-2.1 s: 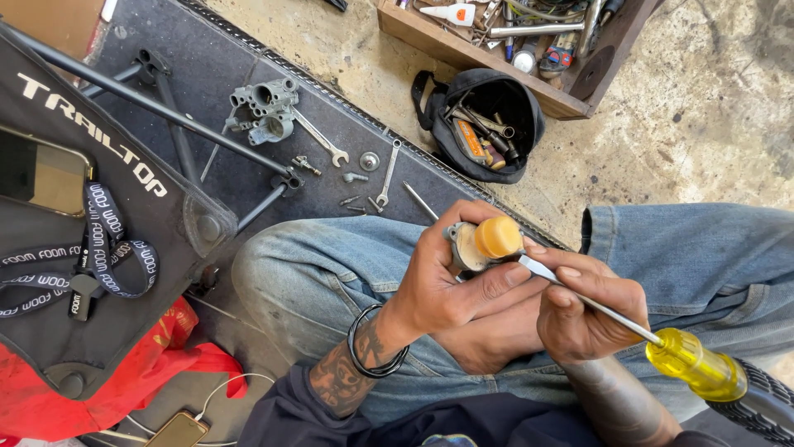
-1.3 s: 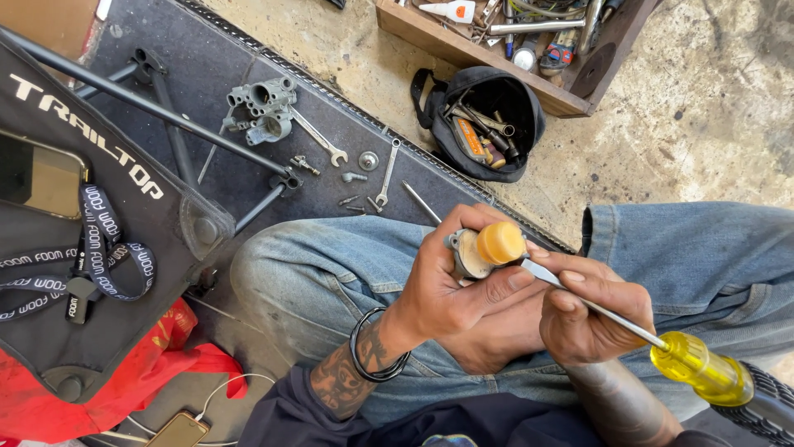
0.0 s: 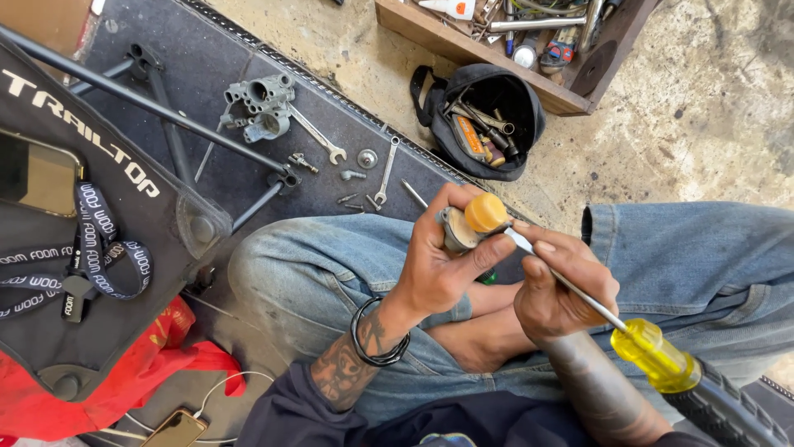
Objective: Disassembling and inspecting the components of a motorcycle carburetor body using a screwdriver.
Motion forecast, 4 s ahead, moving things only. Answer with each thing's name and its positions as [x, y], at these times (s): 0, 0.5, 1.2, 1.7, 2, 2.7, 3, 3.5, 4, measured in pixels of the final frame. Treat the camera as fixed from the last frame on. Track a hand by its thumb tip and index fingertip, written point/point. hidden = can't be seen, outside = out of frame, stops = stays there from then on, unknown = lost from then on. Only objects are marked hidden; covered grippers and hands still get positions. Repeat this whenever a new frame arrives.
carburetor part with yellow float: [473, 221] [475, 209] [470, 223] [457, 238] [457, 238] [486, 216] [432, 167] [400, 141] [456, 158]
yellow and black screwdriver: [643, 344] [660, 291] [701, 250] [668, 204] [673, 221] [602, 125] [527, 116] [505, 132] [494, 127]
left hand: [511, 245]/[492, 223] [508, 230]/[495, 208] [459, 250]/[491, 217] [428, 246]/[480, 241] [428, 240]/[478, 248] [488, 239]/[497, 200] [432, 177]/[435, 153] [392, 139]/[396, 121] [451, 161]/[444, 131]
right hand: [524, 263]/[537, 252] [547, 238]/[545, 227] [610, 234]/[606, 223] [588, 200]/[584, 198] [589, 218]/[583, 211] [553, 159]/[548, 171] [514, 169]/[519, 186] [511, 163]/[515, 179] [491, 175]/[506, 162]

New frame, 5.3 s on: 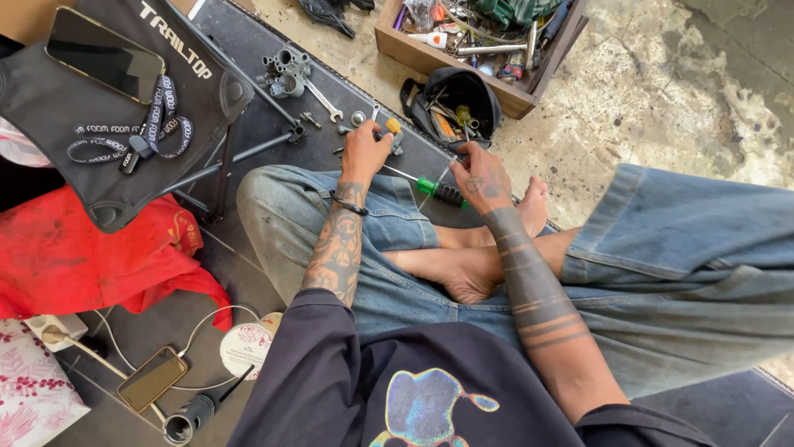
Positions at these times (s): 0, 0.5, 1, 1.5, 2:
carburetor part with yellow float: [393, 135] [390, 145] [390, 145] [396, 132] [413, 119]
left hand: [392, 139]/[381, 134] [390, 133]/[370, 131] [380, 135]/[364, 128] [401, 144]/[392, 126] [413, 133]/[403, 104]
right hand: [455, 164]/[461, 152] [454, 165]/[458, 156] [518, 152]/[549, 126] [448, 167]/[449, 148] [457, 145]/[456, 128]

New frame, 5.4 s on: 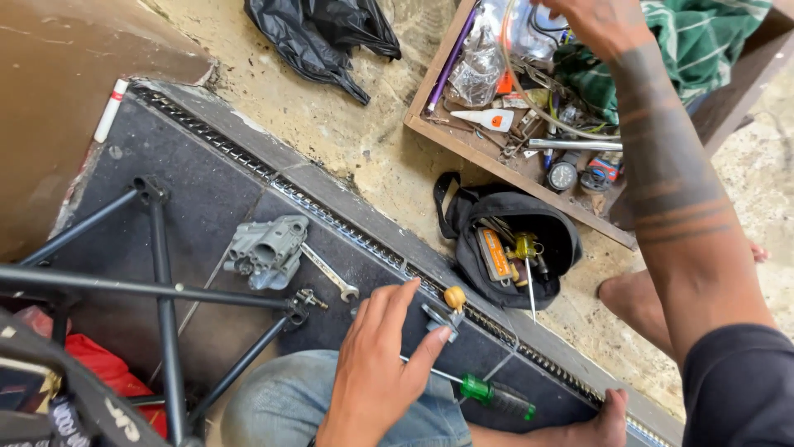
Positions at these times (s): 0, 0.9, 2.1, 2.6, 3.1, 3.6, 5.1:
left hand: [442, 333]/[416, 282] [417, 360]/[401, 316] [454, 355]/[461, 344] [463, 350]/[463, 345] [462, 348]/[470, 343] stops
right hand: [543, 7]/[538, 2] [530, 291]/[522, 268] [513, 344]/[511, 336] [500, 347]/[497, 340] stops

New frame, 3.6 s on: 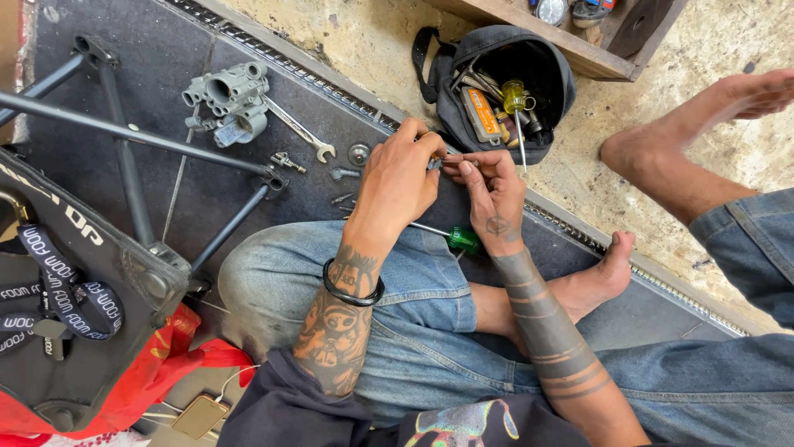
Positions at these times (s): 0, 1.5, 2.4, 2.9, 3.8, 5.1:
carburetor part with yellow float: [434, 158] [434, 154] [433, 149] [431, 142] [430, 139] [428, 128]
left hand: [435, 172]/[441, 160] [436, 174]/[442, 163] [436, 171]/[440, 158] [440, 165]/[446, 160] [446, 160]/[453, 156] [450, 158]/[452, 155]
right hand: [464, 161]/[466, 157] [468, 161]/[469, 156] [458, 160]/[461, 158] [452, 158]/[457, 156] [451, 162]/[461, 147] [507, 95]/[510, 69]

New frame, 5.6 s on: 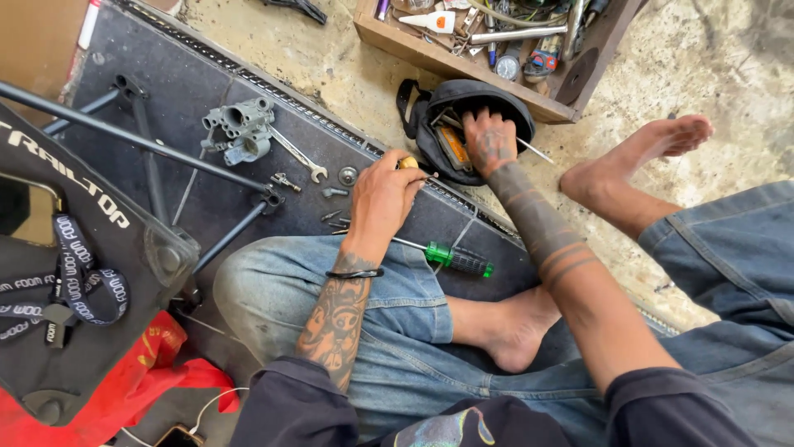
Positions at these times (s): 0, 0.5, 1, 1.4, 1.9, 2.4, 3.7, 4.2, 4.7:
silver combination wrench: hidden hidden [492, 131] [455, 186] [439, 185] [436, 186] [474, 144] stops
left hand: [423, 185]/[425, 181] [422, 184]/[424, 179] [418, 185]/[420, 180] [420, 185]/[422, 180] [420, 184]/[420, 179] [419, 185]/[419, 181] [416, 186]/[417, 182] [409, 202]/[398, 157] [412, 197]/[402, 157]
right hand: [475, 130]/[475, 119] [486, 136]/[488, 133] [501, 153]/[496, 123] [464, 216]/[460, 179] [450, 214]/[443, 183] [446, 217]/[440, 184] [426, 188]/[423, 174] [422, 182]/[419, 177] [437, 174]/[433, 171]

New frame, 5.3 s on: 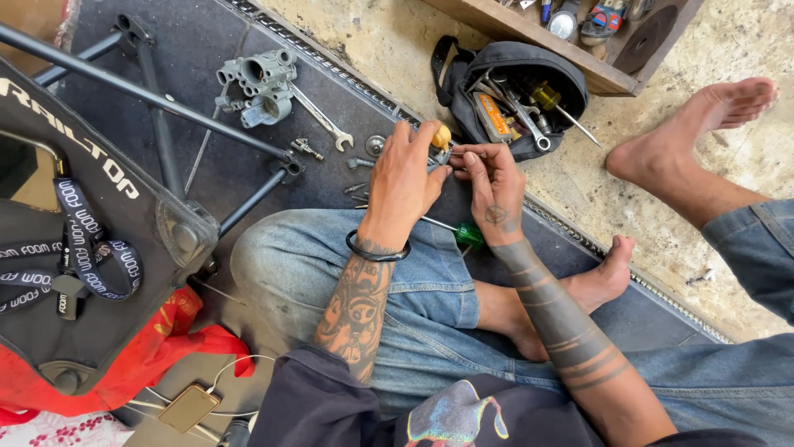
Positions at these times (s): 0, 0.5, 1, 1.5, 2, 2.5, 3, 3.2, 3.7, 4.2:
left hand: [449, 172]/[437, 125] [450, 173]/[437, 127] [450, 173]/[437, 127] [454, 164]/[451, 144] stops

